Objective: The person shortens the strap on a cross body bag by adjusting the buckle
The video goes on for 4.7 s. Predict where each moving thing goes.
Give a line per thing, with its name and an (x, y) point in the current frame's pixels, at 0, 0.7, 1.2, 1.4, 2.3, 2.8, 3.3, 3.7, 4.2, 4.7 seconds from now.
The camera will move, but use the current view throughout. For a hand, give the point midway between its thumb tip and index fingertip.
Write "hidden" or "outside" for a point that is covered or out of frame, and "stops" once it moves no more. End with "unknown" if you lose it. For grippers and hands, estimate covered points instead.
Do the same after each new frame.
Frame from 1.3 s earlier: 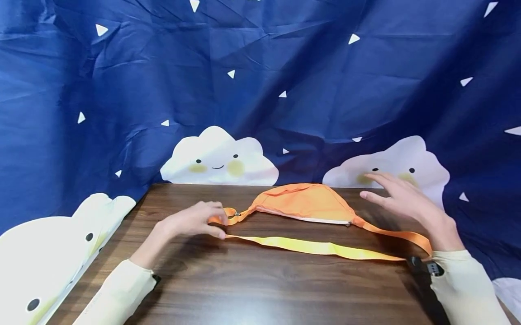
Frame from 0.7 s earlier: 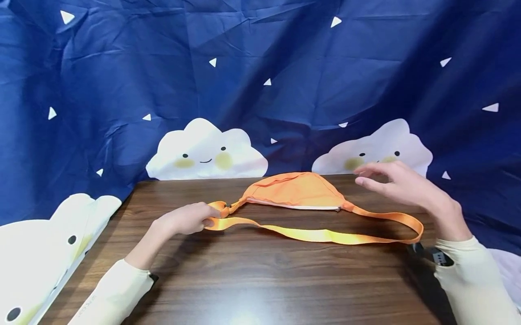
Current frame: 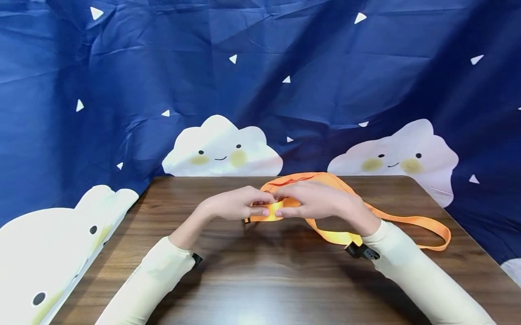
orange cross body bag with strap: (313, 177) (303, 191) (304, 200) (304, 202) (307, 210) stops
left hand: (276, 215) (277, 203) (275, 183) (276, 182) (283, 192) stops
right hand: (280, 208) (292, 196) (311, 177) (312, 179) (293, 194) (293, 193) (289, 193) (289, 193) (289, 194) (285, 196)

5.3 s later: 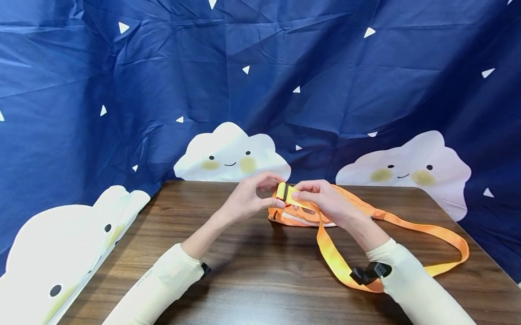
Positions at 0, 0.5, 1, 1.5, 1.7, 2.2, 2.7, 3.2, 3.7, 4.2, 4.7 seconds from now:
right hand: (296, 197) (297, 194) (297, 195) (299, 193) (299, 193) (301, 194) (299, 203) (304, 194) (317, 183) (319, 180) (301, 198)

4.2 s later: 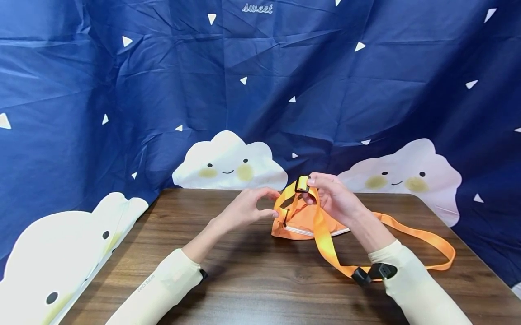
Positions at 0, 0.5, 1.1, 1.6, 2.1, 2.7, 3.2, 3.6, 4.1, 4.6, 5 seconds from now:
right hand: (313, 185) (297, 203) (301, 206) (297, 208) (302, 202) (304, 199) (298, 203) (301, 199) (297, 203) (295, 206) (300, 199)

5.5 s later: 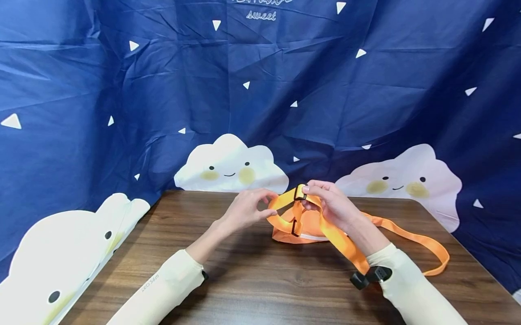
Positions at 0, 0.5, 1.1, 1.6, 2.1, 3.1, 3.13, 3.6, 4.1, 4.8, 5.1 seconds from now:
left hand: (283, 206) (294, 206) (291, 204) (291, 208) (289, 203) (287, 203) (287, 203) (290, 206) stops
right hand: (310, 193) (298, 204) (300, 206) (296, 208) (299, 206) (301, 204) (301, 205) (298, 205) (299, 205) (299, 205) (295, 208)

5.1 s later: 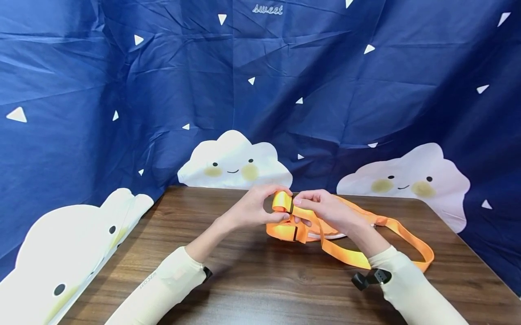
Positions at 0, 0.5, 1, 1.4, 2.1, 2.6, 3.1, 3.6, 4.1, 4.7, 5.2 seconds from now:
right hand: (300, 206) (301, 201) (306, 195) (312, 190) (319, 189) (304, 197) (303, 204) (306, 199) (304, 199) stops

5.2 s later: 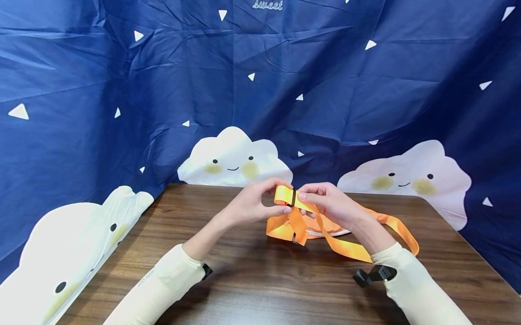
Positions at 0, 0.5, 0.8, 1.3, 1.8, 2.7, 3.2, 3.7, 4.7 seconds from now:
right hand: (304, 200) (303, 202) (301, 204) (304, 195) (311, 188) (306, 196) (306, 201) stops

